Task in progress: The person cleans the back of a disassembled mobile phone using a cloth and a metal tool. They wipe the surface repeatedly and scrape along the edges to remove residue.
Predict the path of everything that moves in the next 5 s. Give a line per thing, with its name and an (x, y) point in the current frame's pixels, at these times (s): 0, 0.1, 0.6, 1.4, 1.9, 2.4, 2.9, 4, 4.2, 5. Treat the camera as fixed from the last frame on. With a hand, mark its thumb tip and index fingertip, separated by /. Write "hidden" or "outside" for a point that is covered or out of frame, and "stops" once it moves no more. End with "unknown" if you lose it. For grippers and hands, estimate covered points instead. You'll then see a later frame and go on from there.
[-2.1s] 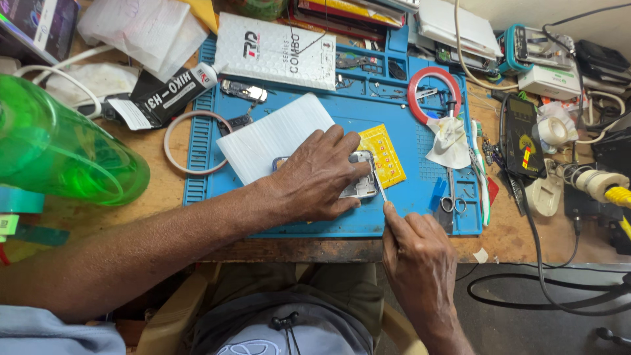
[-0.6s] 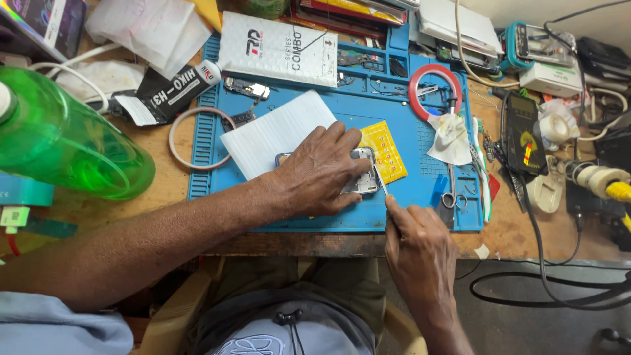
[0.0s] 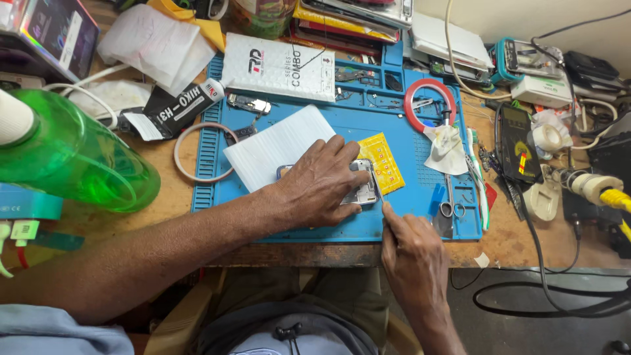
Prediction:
disassembled phone frame: (331, 184) (331, 182) (330, 185) (332, 183) (333, 184) (334, 182) (332, 182) (331, 182) (332, 181) (341, 174)
thin metal scraping tool: (384, 201) (384, 201) (383, 202) (437, 180) (438, 173) (419, 196) (423, 193) (423, 187) (434, 188) (473, 159)
stained white cloth: (446, 150) (446, 150) (446, 150) (446, 150) (446, 150) (446, 150) (446, 150) (446, 150) (446, 150) (456, 142)
left hand: (354, 208)/(355, 179) (354, 209)/(355, 178) (354, 210)/(356, 180) (354, 211)/(356, 180) (353, 212)/(364, 163) (352, 210)/(361, 166) (354, 209)/(357, 167) (355, 209)/(355, 168) (353, 211)/(359, 167) (357, 204)/(363, 148)
right hand: (386, 223)/(387, 202) (387, 225)/(386, 202) (386, 220)/(385, 200) (427, 190)/(430, 171) (414, 182)/(420, 181) (390, 183)/(392, 180) (391, 181)/(393, 180) (394, 179)/(398, 178) (402, 177)/(406, 176) (466, 138)/(471, 140)

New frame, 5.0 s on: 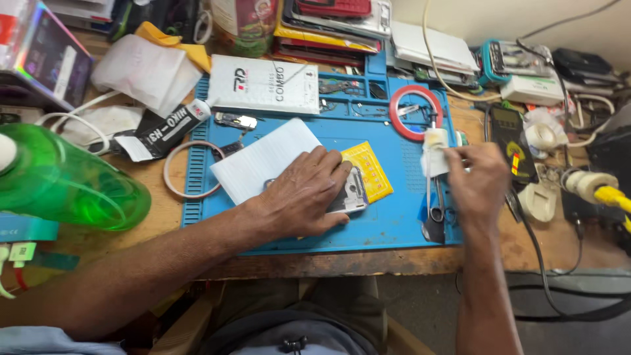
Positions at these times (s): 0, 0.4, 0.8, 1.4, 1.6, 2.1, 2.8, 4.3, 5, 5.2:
disassembled phone frame: (323, 193) (321, 195) (317, 197) (320, 197) (321, 197) (321, 205) (316, 210) (323, 197) (328, 203) (322, 206)
stained white cloth: (436, 153) (372, 185) (370, 185) (367, 171) (359, 159) (351, 177) (433, 169) stops
yellow padded pouch: (363, 176) (363, 176) (363, 176) (363, 176) (363, 176) (363, 176) (363, 176) (324, 187) (328, 201) (322, 199)
left hand: (341, 221)/(343, 165) (343, 226)/(338, 175) (341, 224)/(331, 180) (342, 227)/(331, 176) (342, 227)/(331, 181) (342, 234)/(344, 147) (299, 239)/(307, 154) (297, 233)/(290, 180) (292, 235)/(281, 157) (292, 237)/(272, 159)
right hand: (446, 149)/(451, 149) (371, 198)/(371, 191) (361, 189)/(368, 189) (369, 173)/(371, 170) (356, 171)/(361, 170) (350, 174)/(351, 167) (432, 199)/(445, 168) (354, 225)/(366, 174) (300, 266)/(306, 199) (321, 240)/(332, 181)

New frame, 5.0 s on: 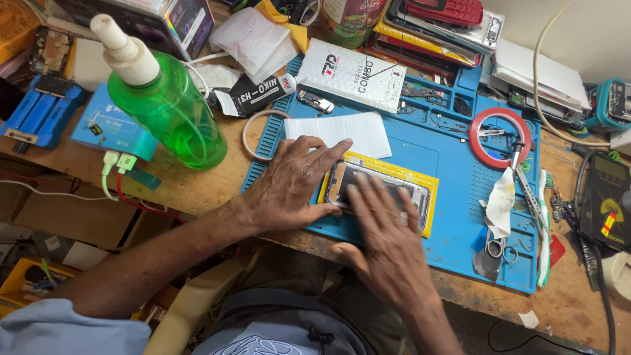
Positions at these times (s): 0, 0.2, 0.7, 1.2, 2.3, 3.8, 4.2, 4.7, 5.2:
thin metal scraping tool: (530, 200) (530, 200) (530, 200) (530, 200) hidden (475, 211) (466, 204) (461, 216) (454, 215)
stained white cloth: (501, 203) (501, 203) (501, 203) (501, 203) (508, 212) (527, 184) stops
left hand: (333, 217)/(346, 139) (333, 218)/(338, 139) (307, 162)/(305, 158) (340, 188)/(356, 116) (330, 223)/(347, 155) (309, 203)/(298, 150) (309, 203)/(298, 154) (304, 209)/(293, 159) (384, 201)/(398, 153)
right hand: (332, 247)/(356, 188) (359, 231)/(386, 179) (442, 224)/(454, 202) (476, 239)/(480, 224) (550, 224)/(558, 214) (489, 222)/(495, 171) (480, 218)/(464, 164) (461, 230)/(460, 166) (456, 232)/(460, 182)

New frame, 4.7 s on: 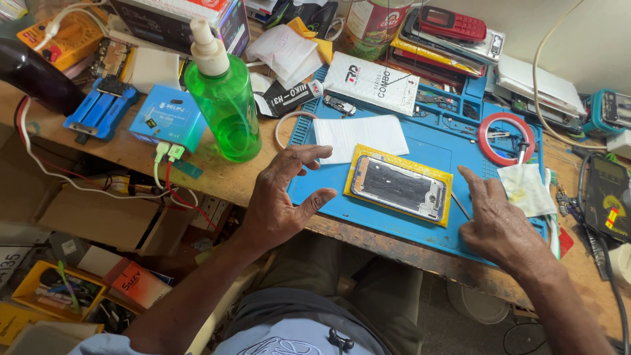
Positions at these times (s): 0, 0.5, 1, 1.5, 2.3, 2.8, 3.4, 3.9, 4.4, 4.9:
thin metal scraping tool: (467, 215) (462, 216) (491, 222) (517, 283) (410, 181) (406, 180) (403, 181) (396, 188) (403, 176) (398, 174)
left hand: (337, 195)/(327, 152) (410, 186)/(422, 143) (412, 257)/(423, 234) (383, 239)/(381, 217) (368, 218)/(357, 133) (364, 215)/(356, 133) stops
right hand: (469, 225)/(466, 167) (465, 227)/(467, 181) (478, 233)/(475, 215) (499, 276)/(493, 275) (384, 175)/(388, 169) (382, 175)/(387, 170) (381, 176)/(385, 175) (378, 179)/(378, 176) (379, 174)/(382, 174) (379, 172)/(381, 170)

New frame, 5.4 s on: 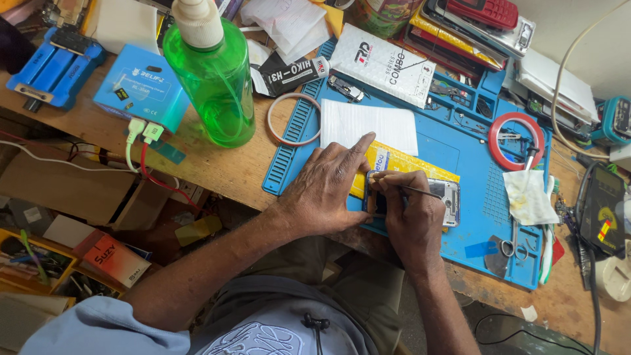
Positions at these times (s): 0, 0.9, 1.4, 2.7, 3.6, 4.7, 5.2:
thin metal scraping tool: (409, 187) (407, 185) (409, 186) (415, 187) (413, 189) (420, 198) (404, 201)
left hand: (365, 219)/(369, 132) (364, 217)/(369, 132) (365, 215)/(370, 131) (367, 220)/(371, 131) (367, 221)/(373, 133) (377, 226)/(373, 134) (374, 219)/(376, 129)

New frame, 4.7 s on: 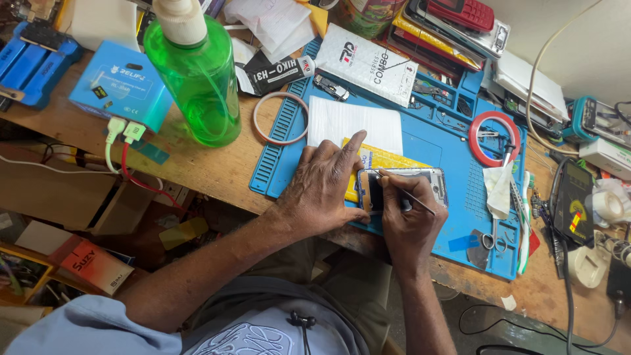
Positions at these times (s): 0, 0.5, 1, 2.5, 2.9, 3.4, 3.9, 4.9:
thin metal scraping tool: (407, 194) (392, 197) (398, 193) (404, 183) (403, 185) (402, 187) (403, 187) (451, 193)
right hand: (385, 180)/(388, 180) (377, 181)/(380, 180) (377, 179)/(380, 179) (376, 177)/(380, 176) (378, 178)/(382, 177) (376, 179)/(380, 178) (378, 179)/(383, 178) (427, 211)/(433, 194)

